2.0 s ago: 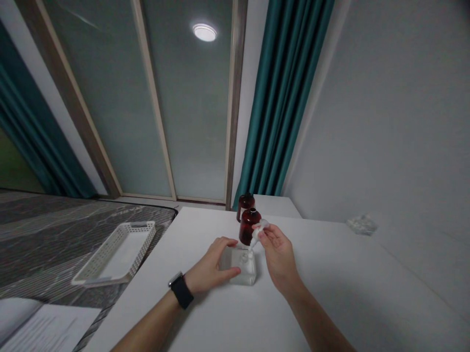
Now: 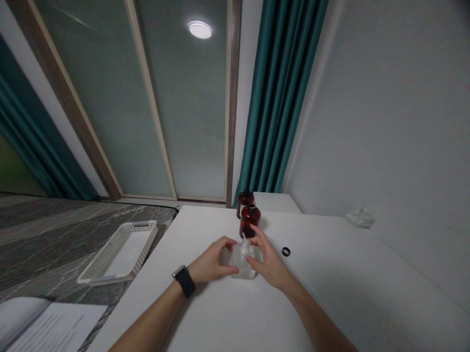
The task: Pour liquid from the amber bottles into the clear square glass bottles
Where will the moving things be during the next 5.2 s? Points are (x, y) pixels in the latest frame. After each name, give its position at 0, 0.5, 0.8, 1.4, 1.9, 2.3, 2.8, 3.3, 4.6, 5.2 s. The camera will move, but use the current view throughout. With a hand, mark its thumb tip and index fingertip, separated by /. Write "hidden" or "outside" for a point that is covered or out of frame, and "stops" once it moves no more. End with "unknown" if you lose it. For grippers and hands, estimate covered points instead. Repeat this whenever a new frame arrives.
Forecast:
right hand: (246, 258)/(251, 226) (245, 259)/(252, 225) (247, 258)/(251, 225) (247, 257)/(250, 227) (246, 256)/(250, 227) (245, 257)/(248, 229) (245, 256)/(247, 228) (244, 255)/(246, 230) (253, 252)/(253, 255) (245, 256)/(244, 247)

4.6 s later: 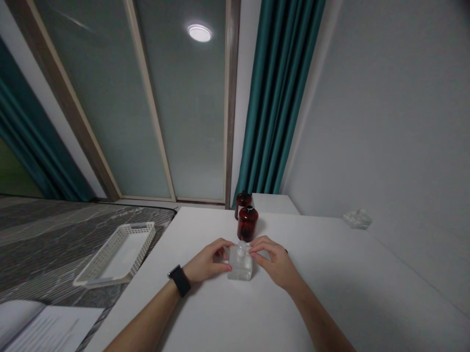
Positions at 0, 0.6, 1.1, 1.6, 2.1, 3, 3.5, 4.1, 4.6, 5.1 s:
clear square glass bottle: (241, 264) (241, 264) (241, 264) (241, 264) (240, 264) (241, 263) (241, 263) (267, 254) (303, 234) (313, 237)
white pump cap: (242, 248) (241, 248) (241, 249) (242, 248) (242, 249) (242, 246) (243, 247) (274, 238) (307, 223) (318, 227)
left hand: (234, 268)/(236, 249) (235, 269)/(236, 249) (234, 268)/(236, 249) (233, 269)/(236, 248) (233, 270)/(236, 248) (233, 273)/(236, 247) (233, 273)/(236, 248) (235, 262)/(240, 250) (264, 270)/(271, 261) (301, 250)/(299, 234)
right hand: (250, 253)/(249, 256) (242, 257)/(241, 248) (242, 257)/(242, 247) (246, 254)/(239, 243) (244, 250)/(238, 245) (248, 254)/(246, 235) (244, 281)/(243, 238) (271, 265)/(267, 239) (306, 242)/(304, 222) (317, 244)/(316, 225)

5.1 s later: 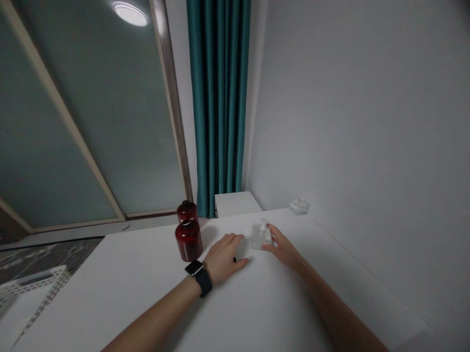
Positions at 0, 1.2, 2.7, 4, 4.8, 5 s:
clear square glass bottle: (261, 238) (272, 223) (286, 207) stops
white pump cap: (264, 226) (274, 213) (290, 200) stops
left hand: (246, 259)/(245, 240) (267, 233)/(264, 217) (285, 216)/(281, 204) (285, 223)/(282, 209) (263, 219)/(264, 218) (246, 216)/(246, 215)
right hand: (264, 244)/(262, 224) (293, 230)/(285, 220) (305, 221)/(303, 213) (306, 220)/(300, 217) (286, 226)/(279, 225) (269, 226)/(262, 225)

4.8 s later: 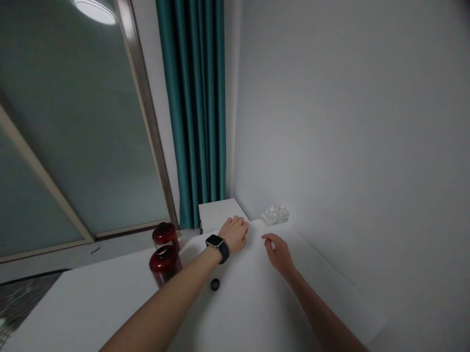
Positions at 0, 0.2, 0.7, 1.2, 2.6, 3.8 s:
amber bottle with white label: (166, 266) (166, 266) (166, 266) (168, 270) (164, 305) (178, 314)
small black screw cap: (215, 285) (215, 285) (215, 285) hidden (202, 296) (165, 298)
left hand: (245, 236)/(246, 235) (227, 236)/(227, 234) (173, 260)/(175, 247) (163, 278)/(155, 242) (148, 327)/(148, 292) outside/(164, 296)
right hand: (268, 240)/(262, 239) (251, 243)/(244, 242) (205, 269)/(199, 272) (207, 282)/(200, 284) (194, 300)/(193, 305) (163, 306)/(156, 307)

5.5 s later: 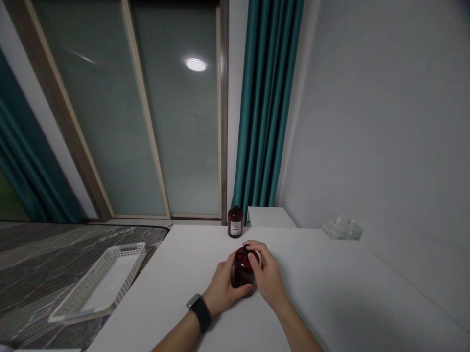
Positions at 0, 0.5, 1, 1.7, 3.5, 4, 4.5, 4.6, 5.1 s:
right hand: (251, 252)/(246, 250) (251, 253)/(247, 251) (249, 255)/(246, 251) (248, 256)/(248, 254) stops

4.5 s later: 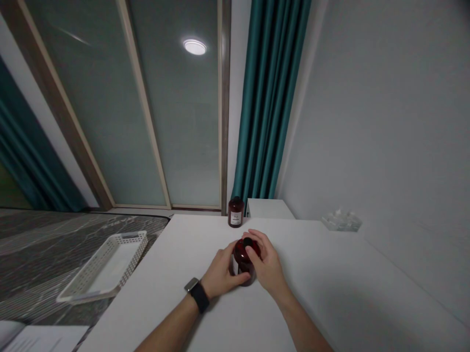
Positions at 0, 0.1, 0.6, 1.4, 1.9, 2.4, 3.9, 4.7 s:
amber bottle with white label: (246, 261) (246, 261) (244, 264) (245, 265) (247, 262) (248, 263) (207, 239) (189, 230)
small black screw cap: (248, 242) (247, 243) (247, 244) (248, 245) (249, 243) (249, 245) (207, 222) (187, 217)
left hand: (249, 274)/(245, 241) (248, 270)/(245, 240) (250, 271)/(246, 242) (247, 269)/(245, 244) (243, 268)/(242, 244) (248, 267)/(245, 243) (207, 237)/(205, 222) (187, 229)/(184, 216)
right hand: (248, 247)/(247, 233) (249, 246)/(246, 232) (247, 248)/(243, 236) (248, 250)/(242, 242) (252, 247)/(247, 241) (251, 249)/(249, 236) (236, 246)/(234, 240) (234, 206)/(235, 200)

